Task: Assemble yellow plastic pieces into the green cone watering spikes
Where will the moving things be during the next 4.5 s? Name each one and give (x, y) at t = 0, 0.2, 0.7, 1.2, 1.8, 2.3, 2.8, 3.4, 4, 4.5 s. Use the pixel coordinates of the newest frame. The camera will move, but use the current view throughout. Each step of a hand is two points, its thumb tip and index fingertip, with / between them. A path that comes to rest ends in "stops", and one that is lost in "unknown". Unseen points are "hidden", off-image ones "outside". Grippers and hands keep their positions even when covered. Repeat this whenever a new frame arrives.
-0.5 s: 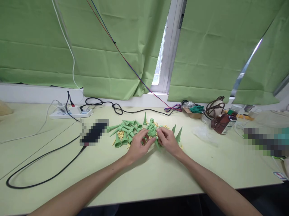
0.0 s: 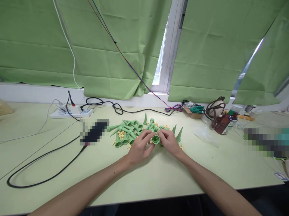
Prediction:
left hand: (151, 142)/(157, 136) (151, 141)/(156, 134) (150, 131)/(149, 142) (155, 138)/(153, 141) (153, 141)/(157, 137) (153, 135)/(151, 132) (156, 135)/(153, 137) (157, 139)/(154, 135) (150, 140)/(158, 134) (148, 139)/(155, 133)
right hand: (158, 131)/(164, 140) (157, 130)/(163, 139) (157, 130)/(158, 137) (156, 131)/(162, 139) (158, 132)/(164, 140) (160, 126)/(163, 135) (158, 129)/(160, 135) (157, 129)/(162, 138) stops

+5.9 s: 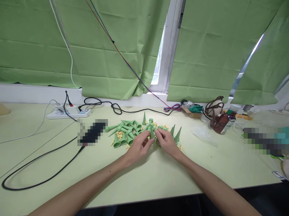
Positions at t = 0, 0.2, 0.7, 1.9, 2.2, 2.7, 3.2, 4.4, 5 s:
green cone watering spike: (153, 135) (154, 136) (156, 138) (153, 135) (153, 134) (155, 139) (154, 137) (151, 135) (158, 140)
left hand: (154, 139)/(149, 144) (152, 141)/(153, 142) (151, 139)/(157, 134) (156, 139)/(150, 140) (154, 140)/(153, 135) (148, 141)/(157, 134) (147, 138)/(156, 133) (153, 135)/(151, 140) (150, 142)/(159, 137)

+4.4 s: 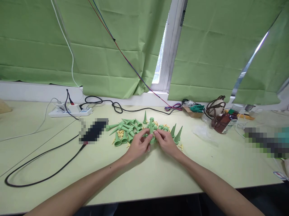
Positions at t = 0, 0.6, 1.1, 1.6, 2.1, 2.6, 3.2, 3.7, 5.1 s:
green cone watering spike: (152, 134) (158, 139) (157, 137) (156, 140) (155, 136) (156, 137) (154, 134) (153, 133) (151, 131)
left hand: (154, 134)/(151, 139) (150, 140)/(159, 136) (151, 137)/(156, 129) (154, 135)/(150, 140) (155, 138)/(150, 141) (152, 140)/(157, 135) (150, 136)/(150, 130) (154, 132)/(153, 136) (153, 132)/(153, 131)
right hand: (154, 131)/(160, 140) (155, 131)/(160, 141) (159, 126)/(162, 134) (158, 128)/(159, 136) (158, 128)/(162, 138) (156, 129)/(162, 140) (156, 128)/(160, 138) (156, 129)/(158, 138) (152, 133)/(159, 141)

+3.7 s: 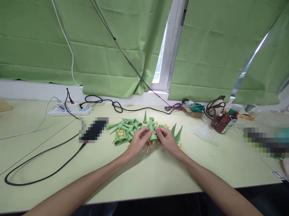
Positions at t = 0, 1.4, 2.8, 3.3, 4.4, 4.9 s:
green cone watering spike: (153, 133) (151, 130) (149, 129) (149, 129) (149, 150) (149, 150)
left hand: (154, 131)/(153, 135) (153, 132)/(153, 131) (153, 132)/(152, 142) (154, 132)/(152, 143) (149, 139)/(149, 144) (150, 138)/(148, 143)
right hand: (156, 129)/(158, 138) (152, 132)/(159, 141) (148, 138)/(158, 144) (148, 138)/(158, 144) (156, 128)/(158, 139) (155, 129)/(159, 138)

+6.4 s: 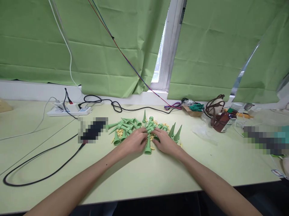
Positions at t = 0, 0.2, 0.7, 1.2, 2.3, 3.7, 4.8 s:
left hand: (146, 139)/(145, 145) (147, 141)/(146, 146) (145, 142)/(146, 146) (140, 149)/(146, 145) (141, 145)/(144, 146) (145, 138)/(148, 137) (148, 134)/(150, 136)
right hand: (153, 139)/(150, 134) (153, 139)/(149, 134) (153, 139)/(150, 135) (153, 139)/(150, 135) (153, 139)/(150, 135) (151, 135)/(150, 132) (152, 132)/(150, 134)

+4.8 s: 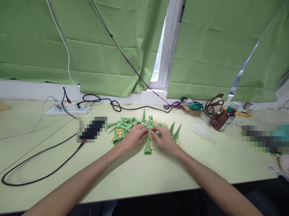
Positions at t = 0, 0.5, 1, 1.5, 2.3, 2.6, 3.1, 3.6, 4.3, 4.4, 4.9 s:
green cone watering spike: (148, 148) (148, 148) (148, 148) (148, 145) (149, 147) (150, 145) (144, 128) stops
small yellow plastic piece: (150, 131) (150, 132) (152, 130) (155, 125) (155, 126) (154, 126) (156, 124) (153, 127) (150, 129) stops
left hand: (148, 133)/(149, 135) (148, 133)/(148, 135) (148, 132)/(147, 135) (156, 148)/(149, 146) (156, 150)/(151, 150) (155, 150)/(154, 146) (149, 128)/(150, 128) (146, 126)/(147, 127) (147, 127)/(148, 128) stops
right hand: (151, 131)/(149, 133) (151, 132)/(150, 134) (153, 129)/(152, 132) (156, 127)/(154, 128) (156, 128)/(154, 128) (156, 127)/(154, 127) (157, 126)/(155, 125) (154, 128)/(152, 128) (152, 130)/(149, 130) stops

